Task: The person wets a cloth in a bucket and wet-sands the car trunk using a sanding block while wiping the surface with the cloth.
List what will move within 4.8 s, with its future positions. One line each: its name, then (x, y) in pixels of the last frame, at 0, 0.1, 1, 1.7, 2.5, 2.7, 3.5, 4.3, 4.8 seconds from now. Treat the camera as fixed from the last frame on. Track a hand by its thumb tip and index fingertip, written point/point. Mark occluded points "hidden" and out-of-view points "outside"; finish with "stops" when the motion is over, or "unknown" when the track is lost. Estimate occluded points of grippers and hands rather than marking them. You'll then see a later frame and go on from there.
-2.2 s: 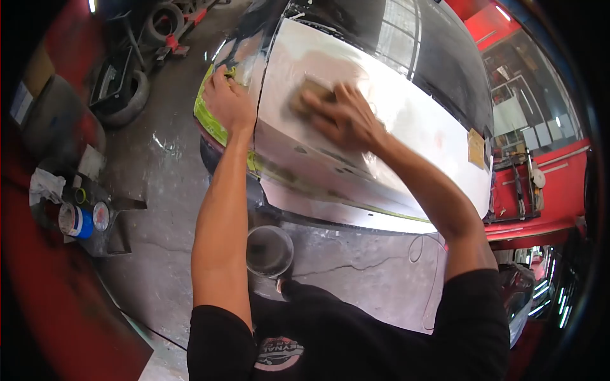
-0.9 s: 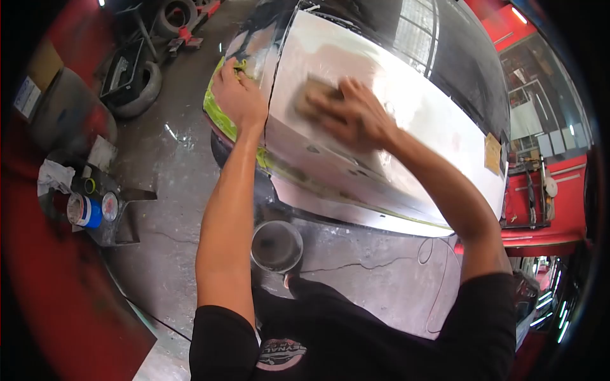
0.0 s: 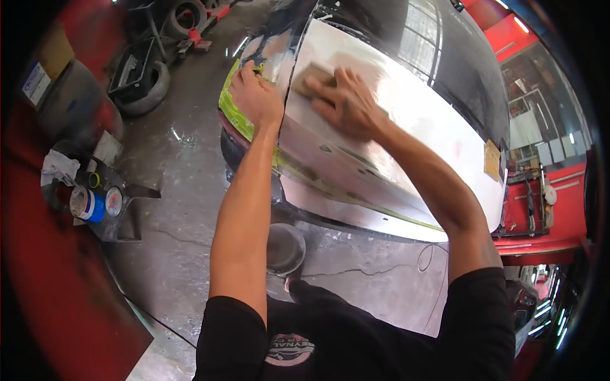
long sanding block wrapped in sandpaper: (338, 96) (344, 128) (341, 82) (362, 92) (359, 87) (364, 139) (339, 105) (329, 77) (336, 107)
right hand: (319, 105)/(310, 84) (330, 134)/(320, 113) (318, 91)/(311, 70) (344, 95)/(336, 75) (339, 87)/(332, 66) (349, 146)/(338, 126) (325, 113)/(314, 93) (306, 76)/(300, 55) (320, 114)/(311, 90)

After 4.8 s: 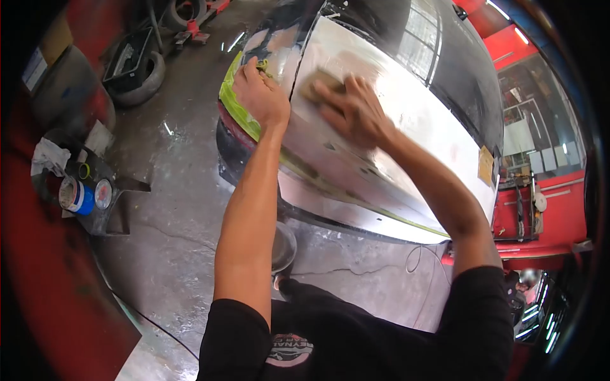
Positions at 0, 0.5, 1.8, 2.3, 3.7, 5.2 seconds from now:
long sanding block wrapped in sandpaper: (343, 105) (362, 129) (353, 78) (349, 115) (361, 83) (342, 77)
right hand: (326, 111)/(319, 86) (347, 137)/(336, 117) (331, 85)/(323, 64) (330, 123)/(321, 99) (339, 85)/(332, 65) (318, 80)/(311, 57)

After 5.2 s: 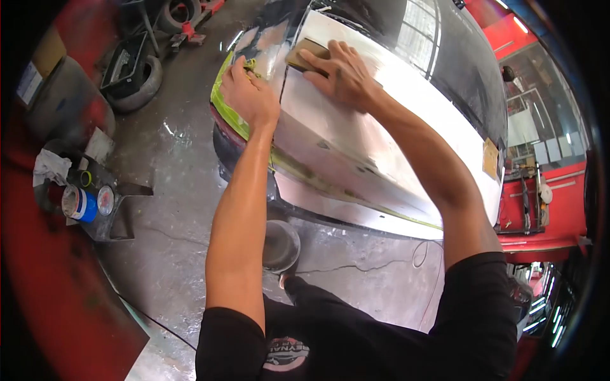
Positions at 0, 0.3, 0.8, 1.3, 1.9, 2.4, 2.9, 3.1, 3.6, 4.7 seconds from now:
long sanding block wrapped in sandpaper: (334, 71) (348, 103) (356, 71) (459, 152) (478, 188) (476, 189) (479, 188) stops
olive green cloth: (249, 68) (249, 68) (246, 67) (410, 109) (429, 152) stops
left hand: (250, 74)/(243, 59) (251, 72)/(245, 56) (250, 73)/(243, 56) (449, 116)/(437, 86) (327, 81)/(286, 61) (323, 73)/(284, 59) (381, 114)/(348, 99) (403, 140)/(377, 122) (305, 67)/(262, 65) (310, 60)/(272, 49)
right hand: (309, 76)/(300, 53) (332, 113)/(320, 91) (334, 76)/(326, 54) (468, 131)/(462, 116) (493, 183)/(481, 172) (492, 179)/(476, 172) (486, 173)/(476, 182) (488, 173)/(474, 181) stops

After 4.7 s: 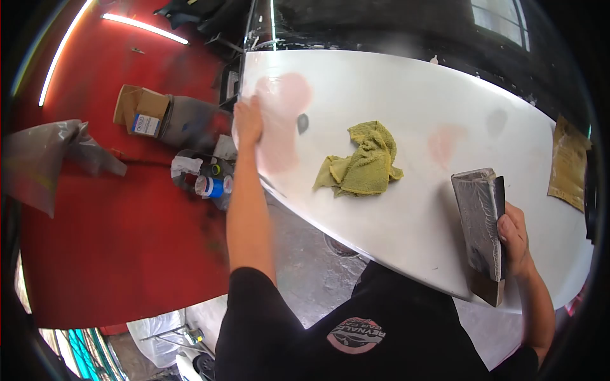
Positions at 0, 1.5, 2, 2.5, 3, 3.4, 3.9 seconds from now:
long sanding block wrapped in sandpaper: (480, 233) (480, 233) (477, 233) (483, 229) (477, 231) (474, 237) (474, 244)
left hand: (257, 98)/(240, 99) (258, 101)/(240, 104) (279, 100)/(255, 96) (274, 107)/(252, 107) (341, 171)/(304, 155) (275, 127)/(251, 131) (338, 169)/(298, 157)
right hand: (501, 214)/(477, 214) (500, 210)/(482, 210) (497, 206)/(481, 213) (500, 202)/(495, 216) (490, 203)/(494, 220) (489, 207)/(483, 225) (486, 215)/(477, 231)

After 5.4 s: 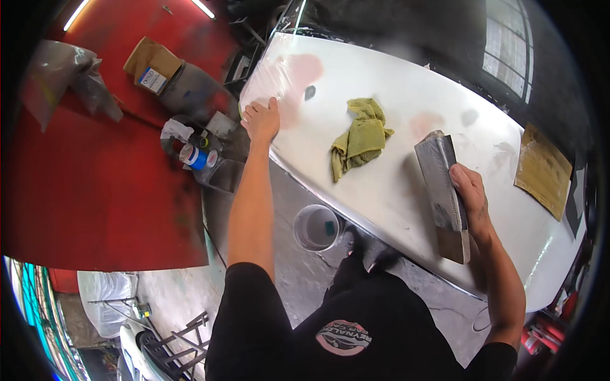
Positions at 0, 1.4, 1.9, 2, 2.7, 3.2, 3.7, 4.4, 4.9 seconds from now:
long sanding block wrapped in sandpaper: (443, 195) (285, 128) (275, 94) (271, 124) (260, 108) (269, 116) (261, 89) (265, 90) (262, 123)
olive green cloth: (360, 137) (237, 100) (250, 91) (253, 92) (255, 90) (253, 91) stops
left hand: (276, 101)/(252, 104) (226, 104)/(227, 96) (249, 101)/(245, 88) (249, 98)/(243, 86) (245, 95)/(240, 85) (240, 91)/(234, 84) (238, 95)/(232, 86) (236, 97)/(227, 88) (236, 97)/(227, 89)
right hand: (453, 166)/(446, 187) (273, 134)/(271, 111) (266, 102)/(260, 89) (262, 130)/(259, 115) (256, 117)/(252, 101) (266, 123)/(260, 109) (256, 99)/(250, 87) (259, 96)/(252, 83) (260, 126)/(254, 113)

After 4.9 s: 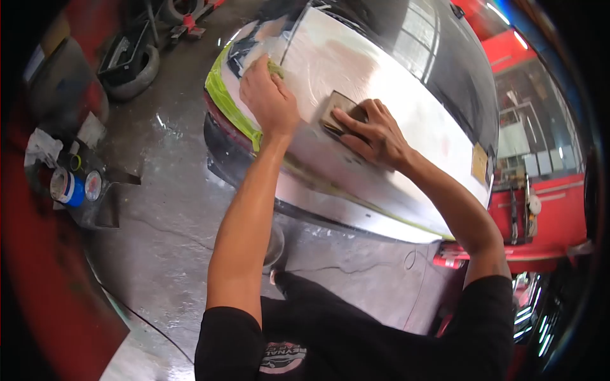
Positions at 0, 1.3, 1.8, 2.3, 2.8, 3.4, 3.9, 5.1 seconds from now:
long sanding block wrapped in sandpaper: (359, 132) (355, 88) (357, 124) (337, 83) (342, 95) (331, 74) (351, 108) (380, 135)
right hand: (342, 134)/(331, 113) (336, 92)/(328, 70) (340, 130)/(328, 107) (319, 85)/(310, 64) (323, 101)/(311, 78) (308, 78)/(299, 55) (330, 116)/(321, 93) (359, 137)/(349, 113)

